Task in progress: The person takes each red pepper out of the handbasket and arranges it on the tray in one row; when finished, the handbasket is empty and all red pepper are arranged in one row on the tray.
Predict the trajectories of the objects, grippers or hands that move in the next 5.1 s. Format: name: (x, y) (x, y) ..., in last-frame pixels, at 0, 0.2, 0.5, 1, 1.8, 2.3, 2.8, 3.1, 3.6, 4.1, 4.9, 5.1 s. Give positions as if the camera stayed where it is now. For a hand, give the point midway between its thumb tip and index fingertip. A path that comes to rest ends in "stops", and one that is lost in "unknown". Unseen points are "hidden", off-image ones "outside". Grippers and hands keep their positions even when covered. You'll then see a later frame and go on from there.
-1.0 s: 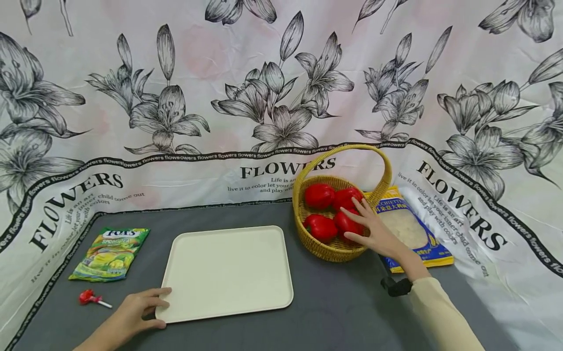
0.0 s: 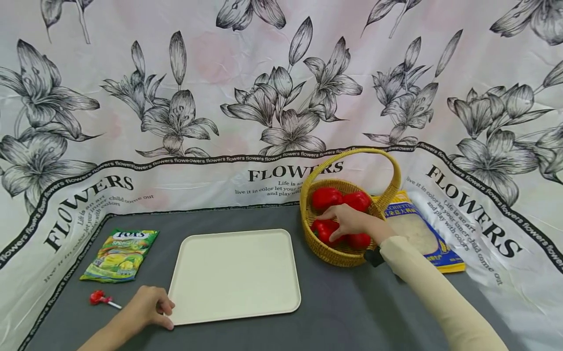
red bell pepper: (325, 230) (324, 230) (325, 229) (325, 224) (329, 216) (297, 227) (253, 234) (230, 233) (201, 233) (190, 235) stops
right hand: (325, 228) (323, 231) (323, 229) (333, 217) (340, 210) (309, 220) (264, 226) (242, 226) (213, 227) (202, 227) (206, 227) (216, 231)

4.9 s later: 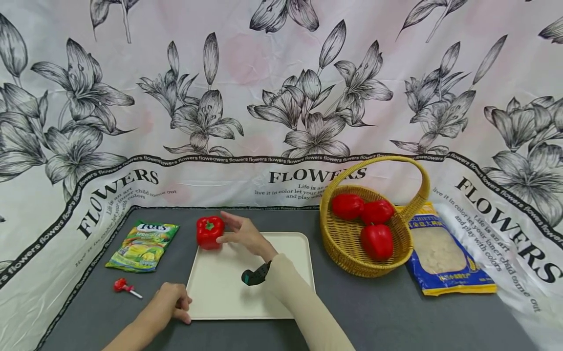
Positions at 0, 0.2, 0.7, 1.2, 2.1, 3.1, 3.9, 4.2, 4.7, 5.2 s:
red bell pepper: (376, 241) (376, 241) (376, 241) (376, 241) (376, 242) (374, 246) (369, 235) (371, 231) (370, 228) (361, 229)
right hand: (225, 225) (235, 230) (272, 228) (318, 226) (388, 225) (380, 233) (377, 224) (380, 222) (379, 221) (369, 223)

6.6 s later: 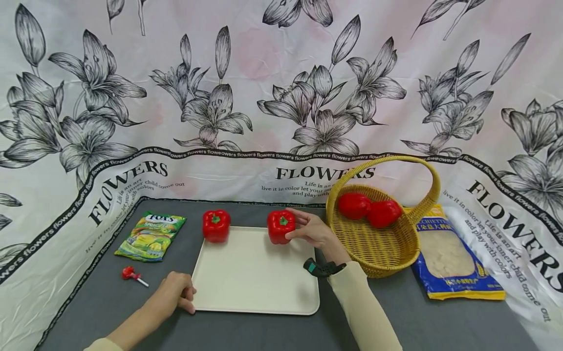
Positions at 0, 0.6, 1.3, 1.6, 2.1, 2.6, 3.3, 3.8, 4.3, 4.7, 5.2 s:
red bell pepper: (281, 227) (250, 226) (242, 226) stops
right hand: (291, 221) (259, 221) (251, 221) (251, 220) (286, 218) (362, 209) (345, 198) (352, 202) (356, 203) (350, 202) (358, 202)

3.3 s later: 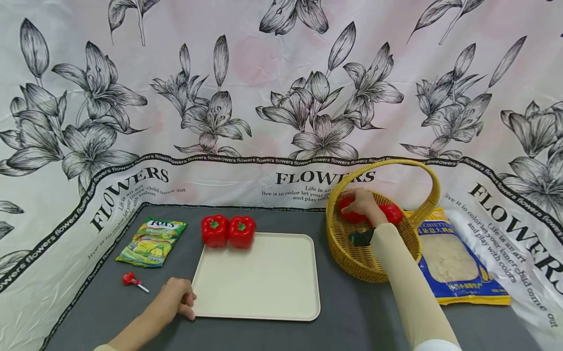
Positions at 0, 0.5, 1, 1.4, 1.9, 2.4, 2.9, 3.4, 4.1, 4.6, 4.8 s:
red bell pepper: (353, 209) (351, 210) (353, 213) (349, 213) (352, 212) (354, 211) (353, 216) (344, 227) (289, 235) (279, 235) (275, 234)
right hand: (346, 202) (352, 206) (356, 207) (351, 206) (358, 206) (363, 204) (364, 208) (355, 219) (300, 228) (289, 229) (285, 229)

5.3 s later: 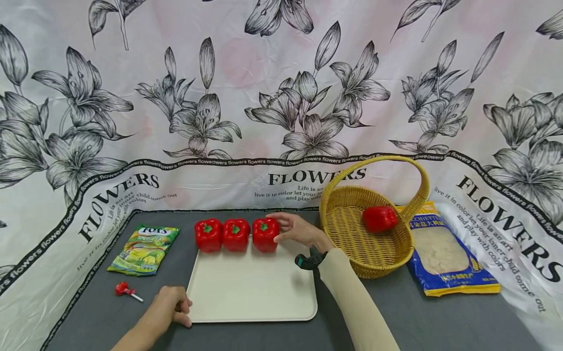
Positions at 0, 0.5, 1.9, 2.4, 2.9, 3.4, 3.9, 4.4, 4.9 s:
red bell pepper: (380, 218) (380, 218) (380, 218) (380, 221) (382, 232) (379, 238) (375, 243) (369, 242) (362, 242)
right hand: (276, 228) (274, 226) (369, 202) (385, 198) (386, 201) (385, 211) (378, 224) (372, 228) (363, 230)

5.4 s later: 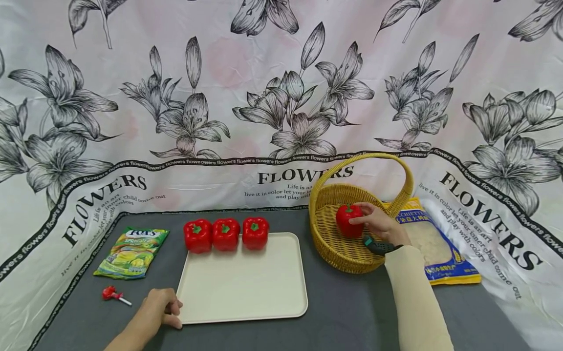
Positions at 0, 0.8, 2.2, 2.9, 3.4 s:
red bell pepper: (350, 220) (349, 218) (310, 227) (291, 237) (284, 235)
right hand: (354, 212) (355, 211) (316, 224) (296, 233) (290, 231)

